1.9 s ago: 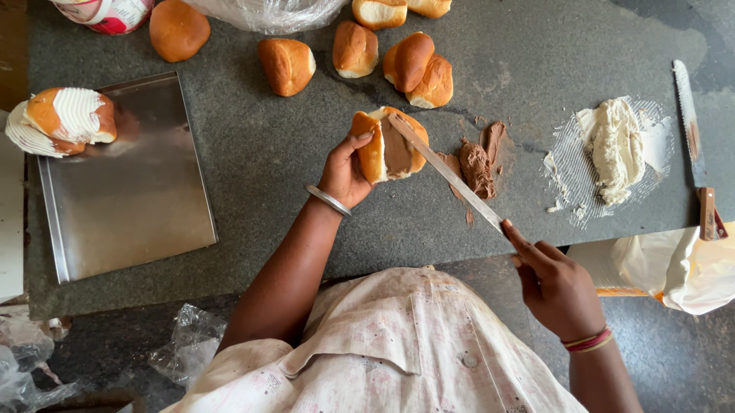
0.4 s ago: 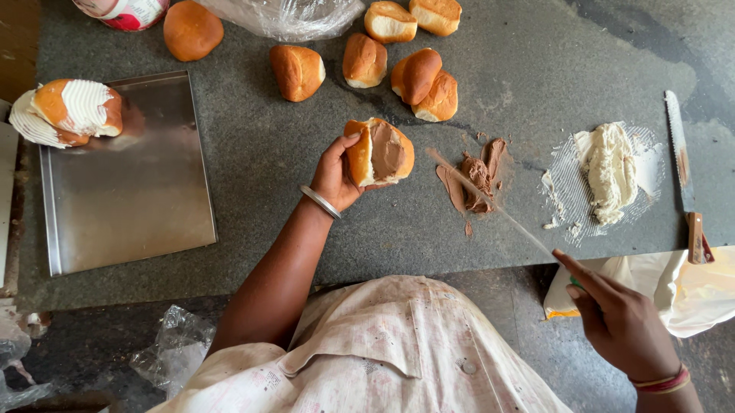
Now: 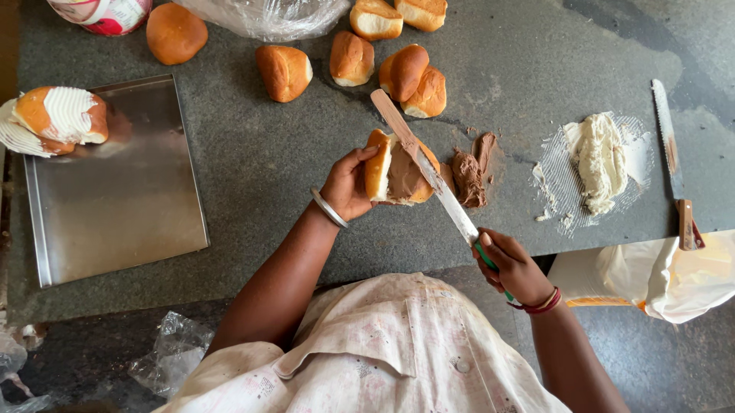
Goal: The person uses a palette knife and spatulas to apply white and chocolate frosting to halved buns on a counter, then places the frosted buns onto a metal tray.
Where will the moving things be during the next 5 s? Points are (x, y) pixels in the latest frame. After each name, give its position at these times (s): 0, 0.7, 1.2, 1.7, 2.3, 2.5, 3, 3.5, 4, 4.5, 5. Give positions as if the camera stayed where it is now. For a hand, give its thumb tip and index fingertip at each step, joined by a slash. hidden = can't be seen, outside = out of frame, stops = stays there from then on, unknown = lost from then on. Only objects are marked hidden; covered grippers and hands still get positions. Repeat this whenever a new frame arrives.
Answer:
split bun with chocolate filling: (400, 169) (393, 162) (385, 157) (373, 155) (437, 183) stops
green-handled palette knife: (443, 193) (501, 197) (448, 199) (549, 212) (500, 188) (512, 189) stops
wooden-handled serrated knife: (673, 165) (673, 165) (673, 165) (673, 165) (673, 165) (673, 165) (666, 170) (677, 182) (650, 217) (592, 277) (631, 261)
left hand: (369, 146)/(391, 145) (362, 137)/(385, 137) (354, 133)/(372, 131) (332, 134)/(369, 132) (429, 178)/(440, 165) (431, 172)/(438, 164) (429, 179)/(431, 169) (432, 177)/(435, 165) (437, 170)/(442, 163) (430, 165)/(438, 164) (430, 164)/(441, 168)
right hand: (486, 239)/(477, 257) (533, 266)/(532, 245) (493, 261)/(479, 229) (554, 280)/(556, 257) (505, 232)/(512, 228) (521, 239)/(528, 225) (654, 227)/(681, 219) (666, 238)/(637, 247) (640, 253)/(627, 274) (580, 330)/(564, 346) (585, 321)/(555, 318)

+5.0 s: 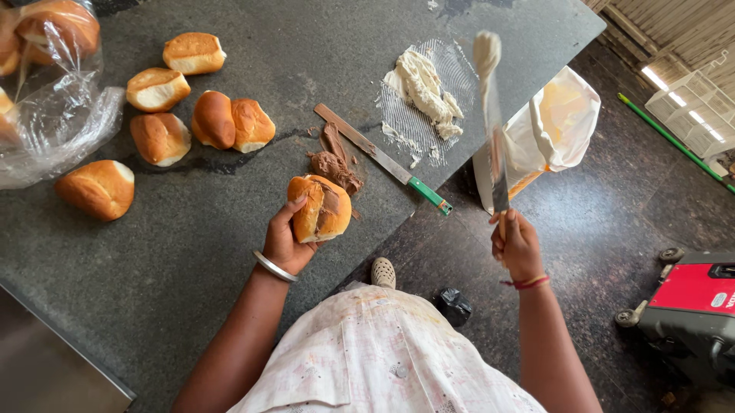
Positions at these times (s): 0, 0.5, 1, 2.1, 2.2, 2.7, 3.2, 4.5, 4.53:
split bun with chocolate filling: (319, 208) (307, 222) (293, 206) (233, 229) (245, 225) (256, 183) (235, 175) (253, 235) (253, 236)
wooden-handled serrated knife: (497, 155) (492, 160) (352, 162) (380, 177) (367, 153) (302, 203) (310, 199) (309, 188) (305, 192)
left hand: (299, 198)/(315, 189) (289, 213)/(302, 201) (264, 198)/(296, 183) (197, 218)/(231, 202) (208, 213)/(243, 199) (216, 181)/(244, 164) (195, 187)/(222, 166) (213, 218)/(243, 185) (213, 219)/(244, 185)
right hand: (512, 212)/(493, 225) (516, 202)/(504, 221) (407, 219)/(403, 194) (446, 190)/(427, 176) (436, 194)/(416, 171) (391, 229)/(362, 204) (401, 242)/(377, 210) (410, 215)/(381, 191) (409, 216)/(380, 192)

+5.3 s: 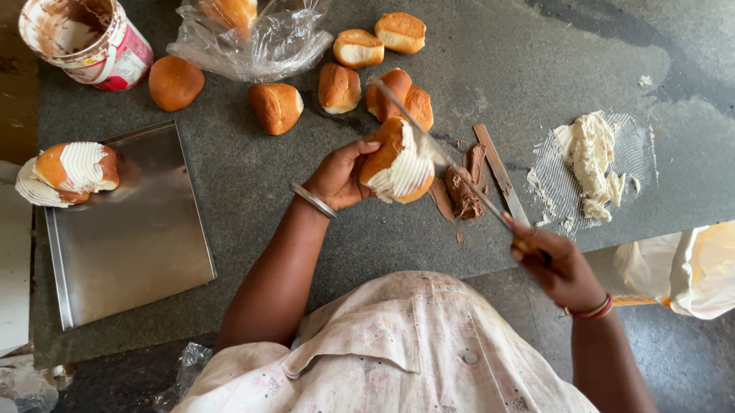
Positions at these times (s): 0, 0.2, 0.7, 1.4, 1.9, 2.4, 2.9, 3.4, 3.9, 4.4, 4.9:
split bun with chocolate filling: (399, 161) (403, 162) (401, 147) (412, 186) (440, 191) (424, 196) (363, 212) (249, 198) (148, 147) (123, 133) (135, 138)
wooden-handled serrated knife: (462, 176) (459, 174) (492, 169) (642, 207) (634, 187) (670, 176) (631, 164) stops
left hand: (374, 142)/(399, 137) (377, 142)/(404, 135) (369, 131)/(397, 129) (404, 159)/(425, 160) (435, 167)/(452, 167) (413, 175)/(430, 170) (340, 212)/(346, 198) (220, 218)/(215, 215) (50, 196)/(42, 191) outside (0, 161)/outside
right hand: (512, 261)/(506, 225) (521, 249)/(510, 215) (537, 264)/(528, 231) (632, 260)/(634, 243) (663, 247)/(654, 216) (677, 214)/(675, 213) (580, 212)/(580, 205) (259, 243)/(252, 217) (129, 144)/(115, 140) (105, 119)/(92, 119) (123, 125)/(114, 126)

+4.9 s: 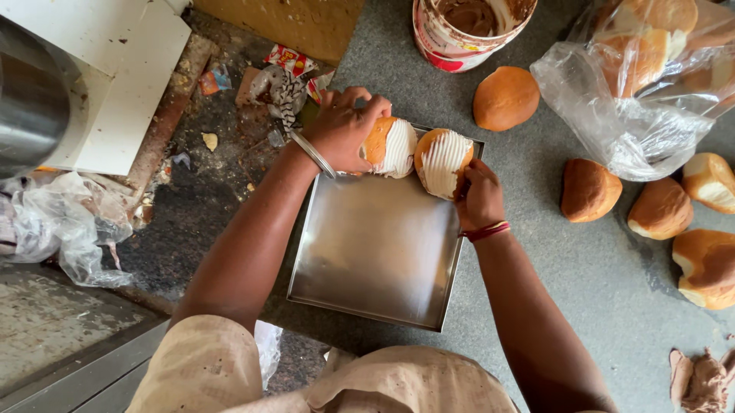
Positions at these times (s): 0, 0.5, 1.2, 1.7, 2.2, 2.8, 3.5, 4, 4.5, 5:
split bun with chocolate filling: (443, 163) (441, 170) (460, 161) stops
split golden bun: (589, 190) (589, 190) (589, 190) (612, 199) (671, 379) outside outside (731, 408) (717, 399) outside
left hand: (370, 164)/(383, 115) (393, 214)/(375, 167) (591, 351)/(593, 314) (641, 224)/(603, 184) outside/(672, 367) outside outside outside outside outside
right hand: (469, 168)/(463, 165) (490, 193)/(476, 176) outside/(641, 412) outside outside outside outside outside outside outside

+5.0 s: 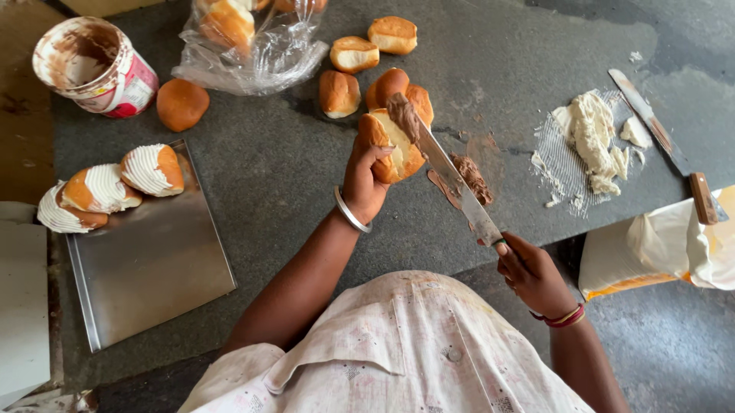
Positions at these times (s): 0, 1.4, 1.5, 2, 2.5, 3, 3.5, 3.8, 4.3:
split golden bun: (392, 145) (391, 157) (395, 161) (399, 164) (412, 172) (395, 165) (379, 155) (376, 152) (407, 183)
green-handled palette knife: (462, 195) (569, 224) (564, 231) (500, 258) (496, 221) (478, 216) (453, 219) (524, 229) (535, 206)
left hand: (385, 150)/(381, 118) (370, 159)/(379, 139) (373, 161)/(382, 143) (379, 167)/(387, 148) (396, 172)/(399, 156) (383, 162)/(383, 149) (364, 146)/(376, 137) (351, 144)/(373, 132) (384, 169)/(398, 158)
right hand: (501, 249)/(483, 248) (577, 267)/(567, 269) (576, 270)/(567, 277) (528, 311)/(524, 329) (535, 269)/(529, 237) (533, 264)/(510, 227) (525, 286)/(499, 248) (584, 300)/(567, 261) (552, 241)/(549, 251)

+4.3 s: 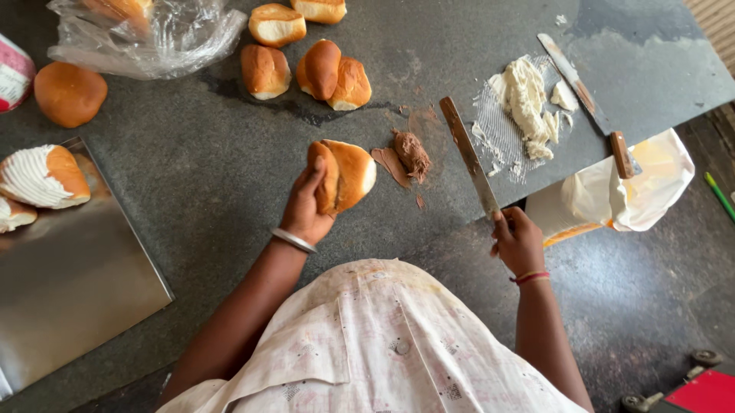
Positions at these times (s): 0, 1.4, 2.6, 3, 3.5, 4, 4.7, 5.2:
split golden bun: (341, 176) (351, 181) (352, 183) (351, 187) (326, 186) (299, 202) (317, 178) (315, 186)
green-handled palette knife: (479, 179) (421, 171) stops
wooden-handled serrated knife: (588, 103) (602, 117) (564, 170) (554, 147) (364, 142) (330, 190) (419, 146) (376, 163)
left hand: (316, 162)/(333, 147) (332, 169)/(338, 154) (330, 168)/(344, 157) (323, 170)/(338, 154) (294, 164)/(324, 158) (265, 176)/(294, 161) (276, 165)/(302, 148) (285, 168)/(316, 150)
right hand: (496, 212)/(495, 222) (605, 168)/(604, 172) (574, 229)/(555, 246) (555, 200)/(540, 215) (424, 194)/(427, 172) (420, 197)/(406, 183) (477, 194)/(478, 204) (462, 193)/(437, 177)

